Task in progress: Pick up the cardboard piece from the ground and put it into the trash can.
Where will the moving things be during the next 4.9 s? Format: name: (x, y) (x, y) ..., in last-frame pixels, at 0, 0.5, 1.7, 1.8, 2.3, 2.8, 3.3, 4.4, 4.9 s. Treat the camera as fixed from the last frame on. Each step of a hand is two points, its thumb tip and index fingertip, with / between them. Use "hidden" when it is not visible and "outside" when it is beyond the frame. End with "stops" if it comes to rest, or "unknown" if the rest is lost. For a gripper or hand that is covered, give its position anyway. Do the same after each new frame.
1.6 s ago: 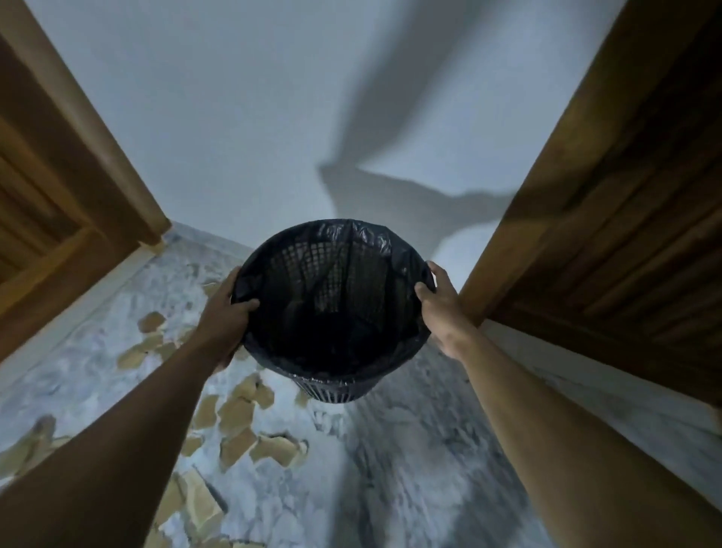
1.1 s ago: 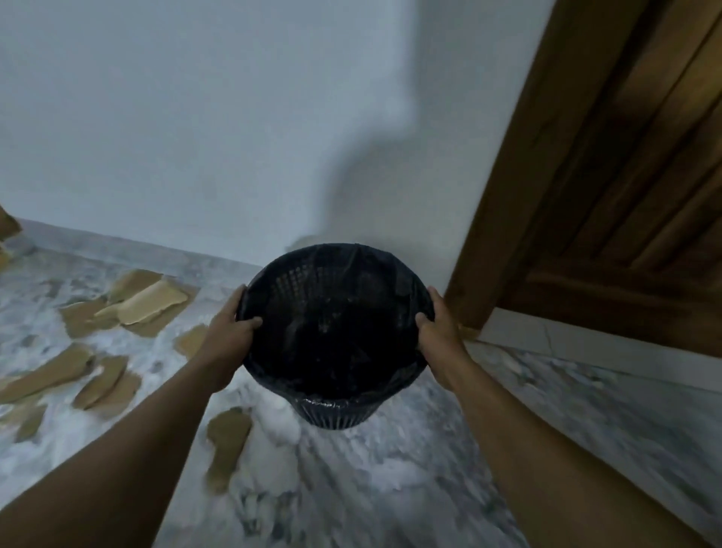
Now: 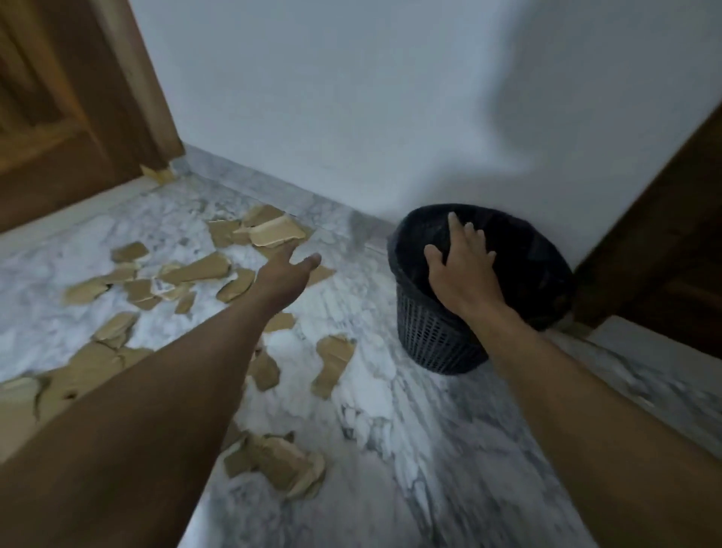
bunch of torn cardboard pieces: hidden (198, 387) (99, 414) (92, 418) (74, 446) (138, 405) (321, 259) hidden hidden
left hand: (319, 250)/(297, 238) (169, 398)/(126, 375) (88, 430)/(27, 440) (78, 431)/(28, 442) (65, 441)/(41, 452) (126, 400)/(109, 390) (311, 238)/(296, 216) (313, 260)/(302, 250) outside
right hand: (432, 244)/(455, 214) (279, 355)/(311, 325) (109, 397)/(141, 346) (100, 403)/(127, 359) (81, 431)/(95, 398) (142, 379)/(156, 346) (340, 233)/(335, 212) (390, 218)/(393, 195) (213, 460)/(234, 408)

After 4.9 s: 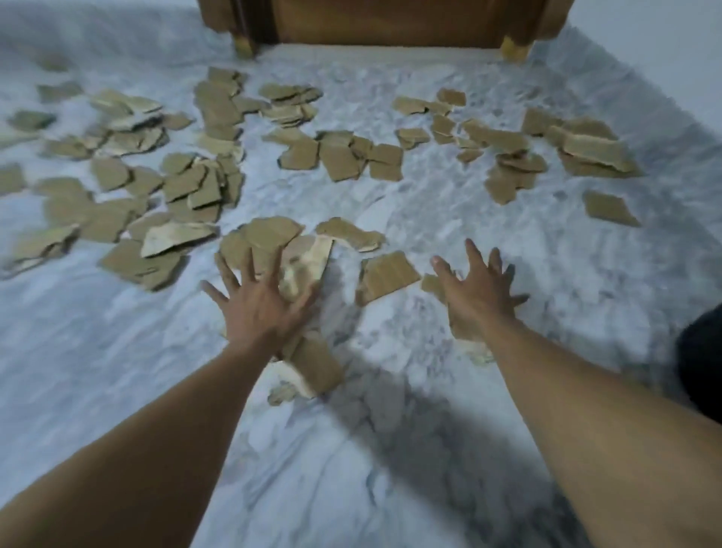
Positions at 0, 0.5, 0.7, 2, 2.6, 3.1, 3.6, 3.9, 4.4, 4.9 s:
bunch of torn cardboard pieces: (299, 254) (279, 244) (262, 232) (218, 216) (222, 235) (313, 197) outside outside outside hidden
left hand: (319, 281)/(280, 247) (292, 291)/(256, 263) (260, 250)/(229, 227) (180, 183)/(158, 173) (194, 205)/(182, 204) (292, 165)/(284, 147) outside outside outside (687, 99)/(655, 100)
right hand: (436, 256)/(468, 242) (338, 263)/(374, 235) (286, 274)/(319, 222) (217, 180)/(252, 169) (223, 199)/(231, 205) (322, 161)/(337, 146) outside outside outside outside

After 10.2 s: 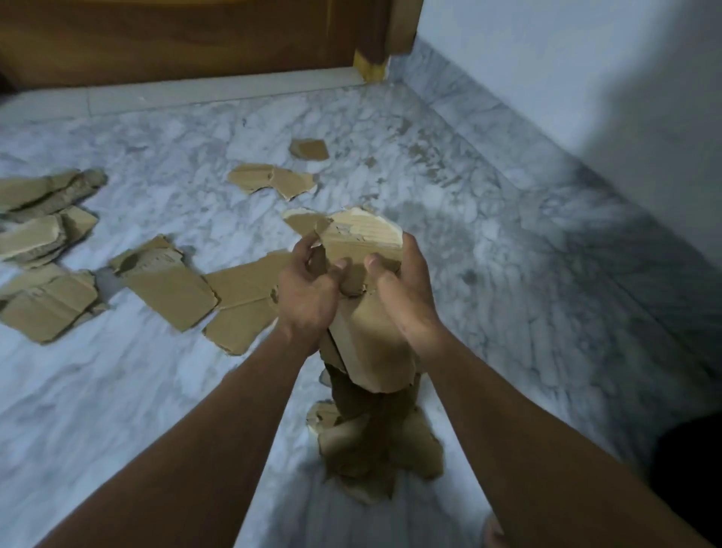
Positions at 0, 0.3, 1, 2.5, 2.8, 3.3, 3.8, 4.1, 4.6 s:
bunch of torn cardboard pieces: (361, 296) (519, 276) outside hidden hidden hidden hidden hidden hidden
bunch of torn cardboard pieces: (250, 299) (250, 299) hidden (281, 292) (262, 262) (252, 243) (258, 247) (269, 254) (275, 296)
left hand: (343, 262)/(327, 237) (504, 205)/(483, 157) outside (276, 303)/(230, 255) (268, 274)/(228, 243) (251, 269)/(220, 234) (244, 268)/(213, 239) (238, 267)/(207, 238) (269, 302)/(227, 279)
right hand: (370, 254)/(382, 233) (554, 207)/(567, 187) outside (318, 325)/(355, 278) (276, 274)/(309, 223) (260, 166)/(294, 142) (281, 201)/(277, 187) (276, 254)/(278, 237) (298, 257)/(342, 237)

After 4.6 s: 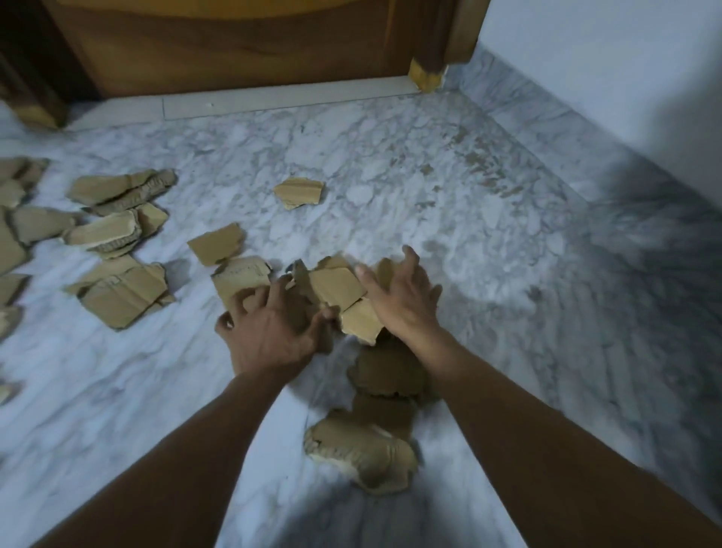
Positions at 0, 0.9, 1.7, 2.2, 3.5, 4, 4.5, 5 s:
bunch of torn cardboard pieces: (336, 299) (312, 336) (304, 348) (607, 301) hidden hidden hidden hidden
bunch of torn cardboard pieces: hidden (378, 475) (378, 475) (378, 475) (378, 475) (378, 475) (286, 360) (250, 297)
left hand: (328, 305)/(286, 280) (288, 373)/(288, 321) (287, 325)/(252, 311) (621, 246)/(542, 210) outside (412, 494)/(348, 370) (287, 386)/(271, 322) (241, 289)/(214, 272)
right hand: (359, 262)/(401, 244) (323, 304)/(357, 298) (317, 316)/(349, 285) (624, 259)/outside outside (459, 442)/(508, 379) (293, 361)/(316, 308) (251, 264)/(286, 218)

